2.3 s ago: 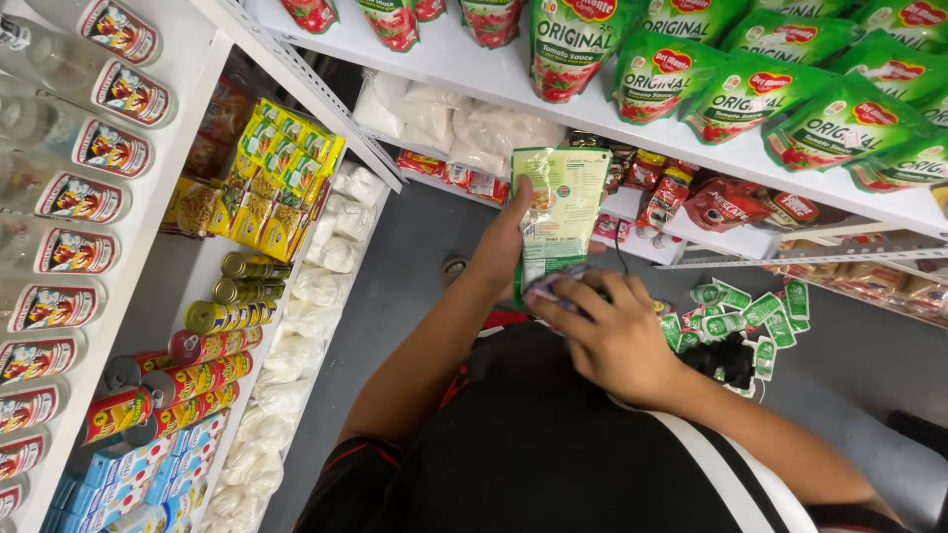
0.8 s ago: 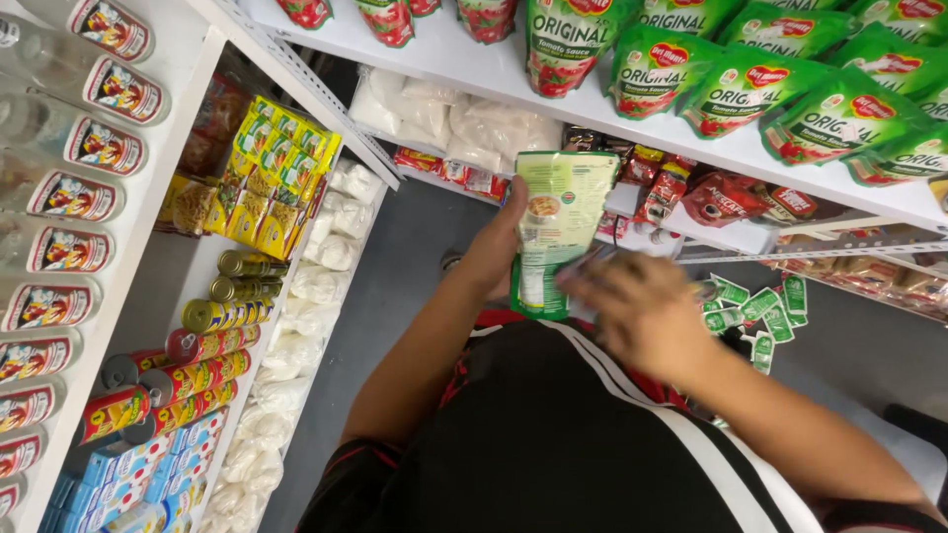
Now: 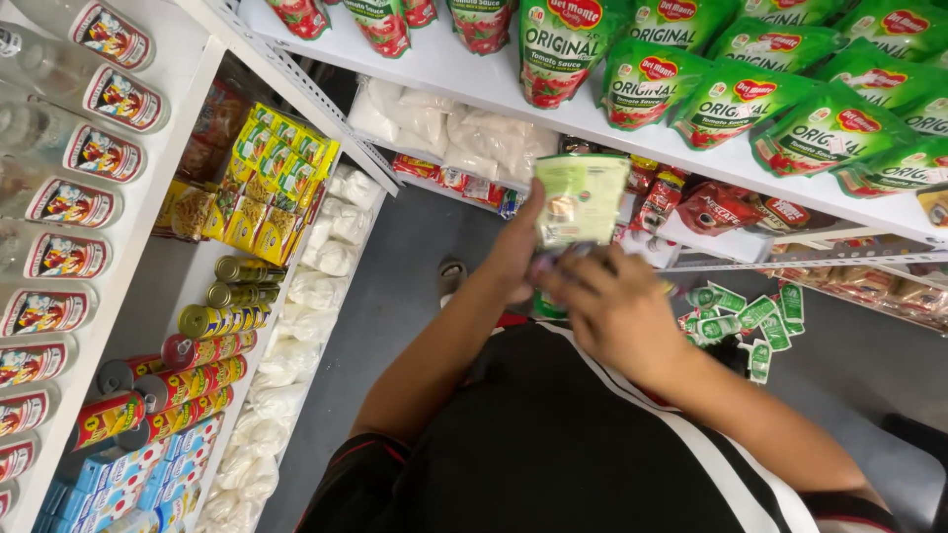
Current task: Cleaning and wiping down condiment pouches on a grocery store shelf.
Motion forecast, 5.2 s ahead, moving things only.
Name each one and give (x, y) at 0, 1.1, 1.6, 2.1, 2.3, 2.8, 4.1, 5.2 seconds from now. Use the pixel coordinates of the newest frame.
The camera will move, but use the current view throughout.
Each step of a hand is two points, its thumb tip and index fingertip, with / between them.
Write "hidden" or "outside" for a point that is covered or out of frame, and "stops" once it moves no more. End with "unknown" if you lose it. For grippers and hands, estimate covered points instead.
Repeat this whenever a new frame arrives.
green Del Monte tomato sauce pouch: (575, 225) (535, 214) (558, 228) (501, 201) (478, 154) (467, 107) (498, 38) (489, 1)
purple patterned cloth: (563, 269) (571, 260) (600, 288) (505, 150) (452, 177) (527, 150) (522, 108) (600, 108)
left hand: (522, 182)/(579, 211) (529, 172)/(554, 177) (533, 198)/(536, 185) (483, 164)/(507, 171) (450, 119)/(477, 114) (442, 82)/(477, 71) (472, 38)/outside (560, 26)/outside
right hand: (569, 295)/(540, 280) (541, 289)/(564, 245) (565, 278)/(566, 259) (487, 167)/(493, 142) (438, 202)/(430, 184) (528, 104)/(537, 94) (537, 65)/(551, 42) (620, 66)/(648, 53)

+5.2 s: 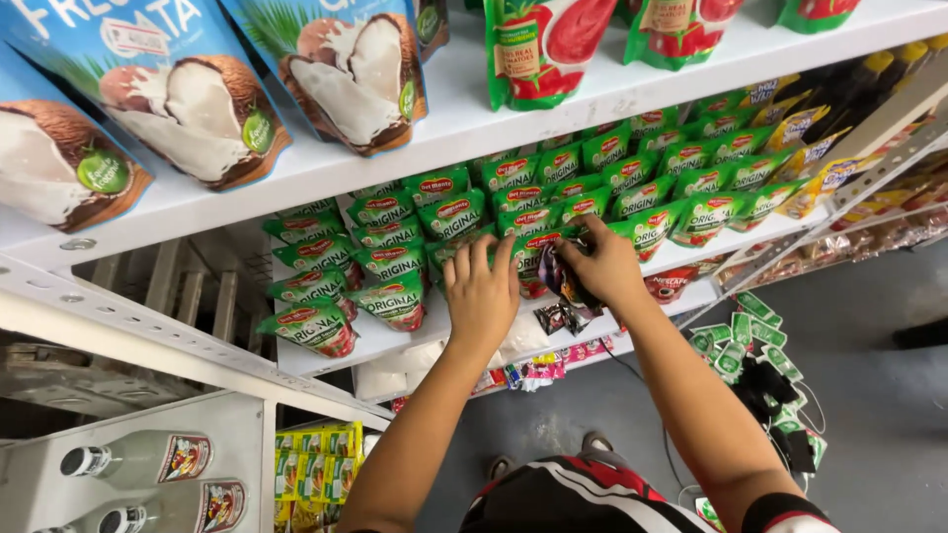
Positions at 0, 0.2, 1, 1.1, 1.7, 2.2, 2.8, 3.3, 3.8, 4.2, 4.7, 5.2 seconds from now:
green Del Monte tomato sauce pouch: (456, 269) (452, 270) (459, 289) stops
green Del Monte tomato sauce pouch: (536, 259) (536, 259) (553, 277) (568, 282) (604, 369) (633, 354) (652, 362) (665, 361) (661, 375) (660, 371) (666, 351) (637, 343)
purple patterned cloth: (566, 278) (568, 278) (599, 305) (618, 313) (656, 354) (629, 374) (650, 337) (666, 301) (647, 323) (661, 311) (662, 335) (633, 382)
left hand: (516, 257)/(512, 235) (515, 256)/(510, 234) (545, 254)/(542, 250) (566, 265)/(563, 262) (561, 339)/(611, 345) (587, 360)/(621, 352) (602, 351)/(642, 359) (623, 345)/(663, 342) (617, 343)/(661, 345) (619, 353)/(651, 347) (626, 347)/(653, 338) (603, 346)/(639, 356)
right hand: (560, 248)/(569, 230) (560, 250)/(565, 227) (596, 268)/(597, 263) (615, 276)/(614, 269) (672, 308)/(675, 291) (634, 401)/(624, 376) (655, 363)/(649, 340) (669, 320)/(654, 309) (652, 347)/(645, 336) (676, 333)/(663, 321) (688, 370)/(669, 367) (663, 406)/(640, 404)

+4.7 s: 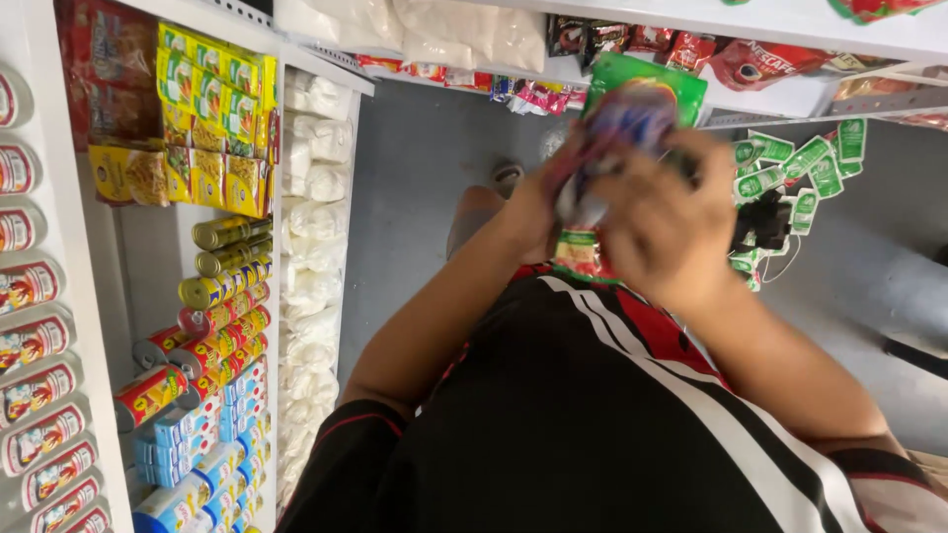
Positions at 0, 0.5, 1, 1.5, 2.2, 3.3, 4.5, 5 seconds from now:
green Del Monte tomato sauce pouch: (619, 166) (584, 136) (553, 71) (522, 99) (528, 14) (537, 30) (543, 89) (556, 83)
purple patterned cloth: (622, 141) (542, 184) (494, 142) (540, 27) (461, 86) outside (565, 19) outside
left hand: (576, 134)/(623, 140) (547, 117)/(575, 155) (491, 26)/(581, 83) (473, 15)/(556, 40) outside/(553, 26) outside outside outside
right hand: (619, 205)/(597, 189) (555, 231)/(532, 215) (498, 190)/(476, 173) (533, 93)/(516, 59) (475, 139)/(442, 126) (553, 66)/(536, 33) (599, 63)/(567, 36) (592, 44)/outside

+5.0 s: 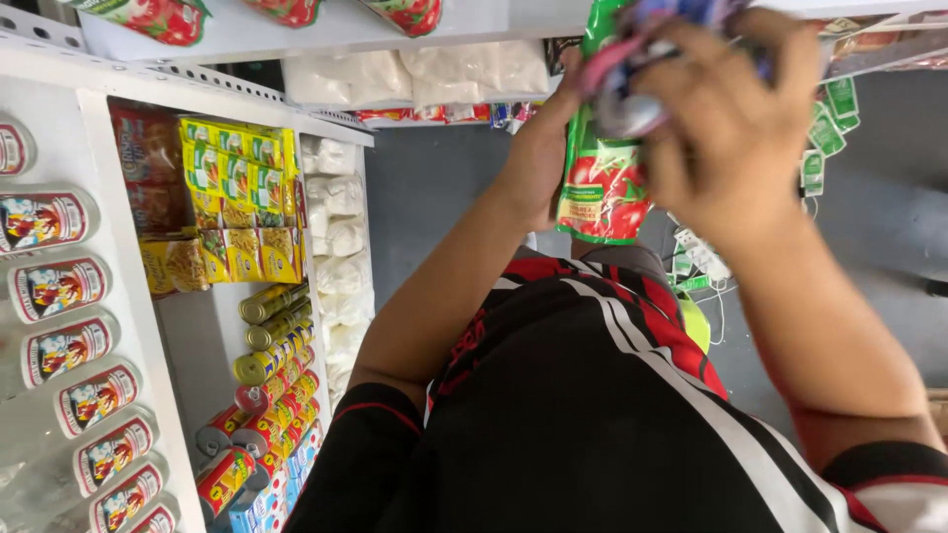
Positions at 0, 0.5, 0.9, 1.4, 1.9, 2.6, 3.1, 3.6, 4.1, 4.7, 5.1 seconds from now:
green Del Monte tomato sauce pouch: (610, 136) (627, 123) (657, 105) (680, 87) (665, 99) (631, 96) (605, 89) (717, 47) (701, 70) (606, 140) (598, 153)
purple patterned cloth: (652, 62) (664, 43) (753, 1) (774, 38) (675, 121) (637, 179) (664, 176) (754, 181) (692, 186) (692, 97) (678, 152)
left hand: (569, 66)/(634, 61) (590, 63)/(640, 54) (610, 47)/(685, 55) (623, 39)/(697, 38) (594, 67)/(672, 81) (562, 61)/(662, 82) (534, 68)/(627, 79) (642, 25)/(728, 22) (640, 29)/(723, 22) (555, 72)/(622, 84) (557, 105)/(608, 106)
right hand: (657, 107)/(644, 71) (668, 121)/(647, 77) (754, 75)/(731, 32) (760, 113)/(748, 80) (699, 173)/(661, 161) (672, 214)/(627, 214) (703, 217)/(648, 203) (773, 224)/(724, 210) (695, 236)/(670, 217) (682, 146)/(677, 113) (659, 199)/(710, 124)

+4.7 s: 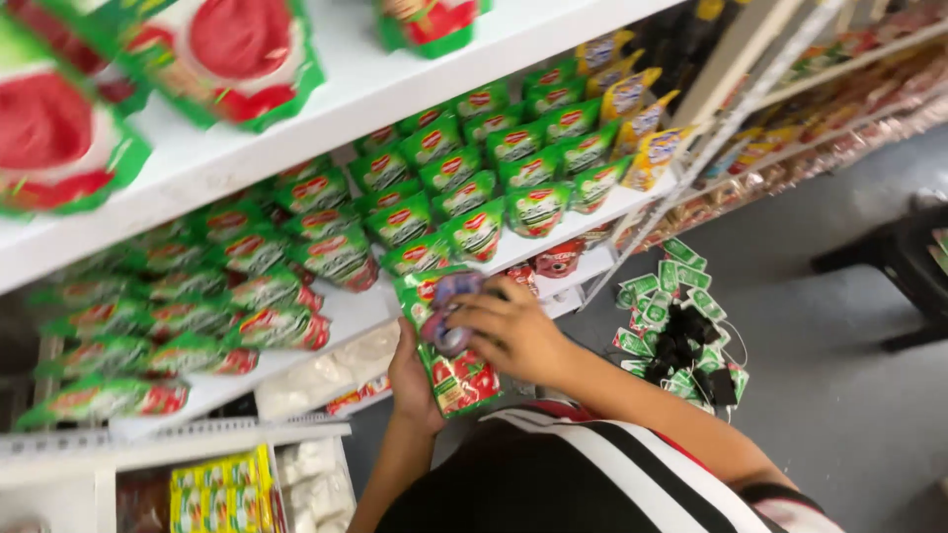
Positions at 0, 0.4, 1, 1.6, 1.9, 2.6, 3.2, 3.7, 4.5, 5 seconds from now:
green Del Monte tomato sauce pouch: (449, 343) (454, 352) (433, 336) (466, 356) (437, 354) (485, 328) (596, 355) (621, 332) (566, 322) (541, 331)
purple patterned cloth: (453, 311) (456, 344) (452, 416) (471, 346) (455, 370) (479, 396) (587, 338) (589, 357) (552, 369) (550, 379)
left hand: (394, 321)/(443, 308) (409, 336)/(447, 321) (389, 369)/(435, 353) (405, 359)/(449, 347) (397, 347)/(438, 336) (431, 320)/(479, 322) (551, 311)/(599, 320) (552, 316)/(618, 331) (522, 302)/(571, 307) (502, 312)/(552, 317)
right hand: (465, 337)/(449, 323) (470, 373)/(456, 326) (480, 422)/(448, 391) (492, 360)/(478, 327) (487, 377)/(464, 358) (501, 408)/(477, 387) (608, 367)/(588, 334) (621, 380)/(589, 352) (588, 381)/(557, 360) (580, 383)/(549, 367)

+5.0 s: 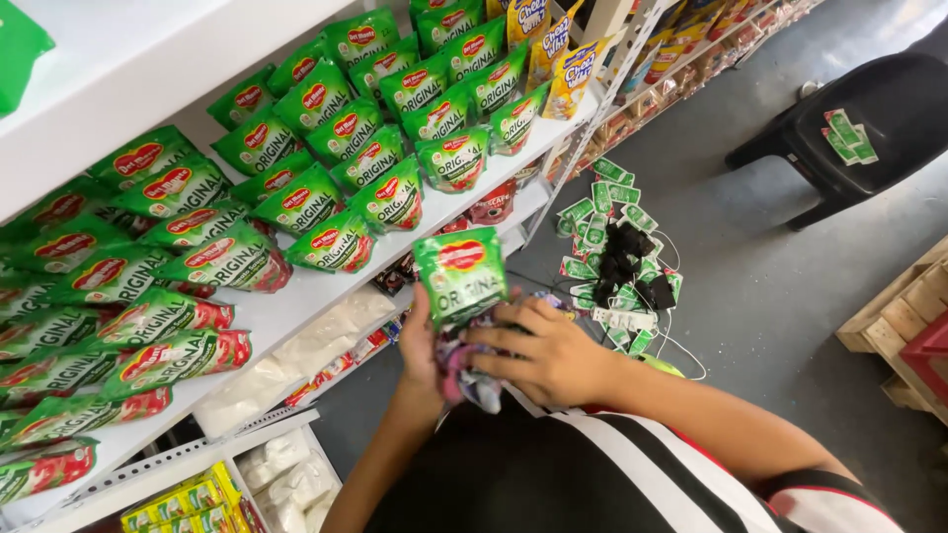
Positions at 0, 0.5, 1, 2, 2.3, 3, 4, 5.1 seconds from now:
green Del Monte tomato sauce pouch: (465, 296) (438, 286) (452, 297) (354, 340) (339, 368) (328, 358) (347, 359) (297, 391)
purple patterned cloth: (474, 360) (485, 315) (472, 258) (351, 374) (348, 333) (376, 415) (305, 338) (257, 470)
left hand: (419, 288)/(473, 278) (393, 273)/(442, 254) (388, 267)/(450, 253) (297, 360)/(339, 315) (272, 385)/(321, 341) (271, 397)/(311, 344) (297, 386)/(332, 336) (257, 410)/(288, 380)
right hand: (506, 357)/(472, 346) (506, 323)/(477, 308) (494, 286)/(468, 266) (386, 363)/(347, 372) (384, 334)/(350, 340) (403, 404)/(373, 417) (331, 338)/(307, 357) (273, 475)/(260, 472)

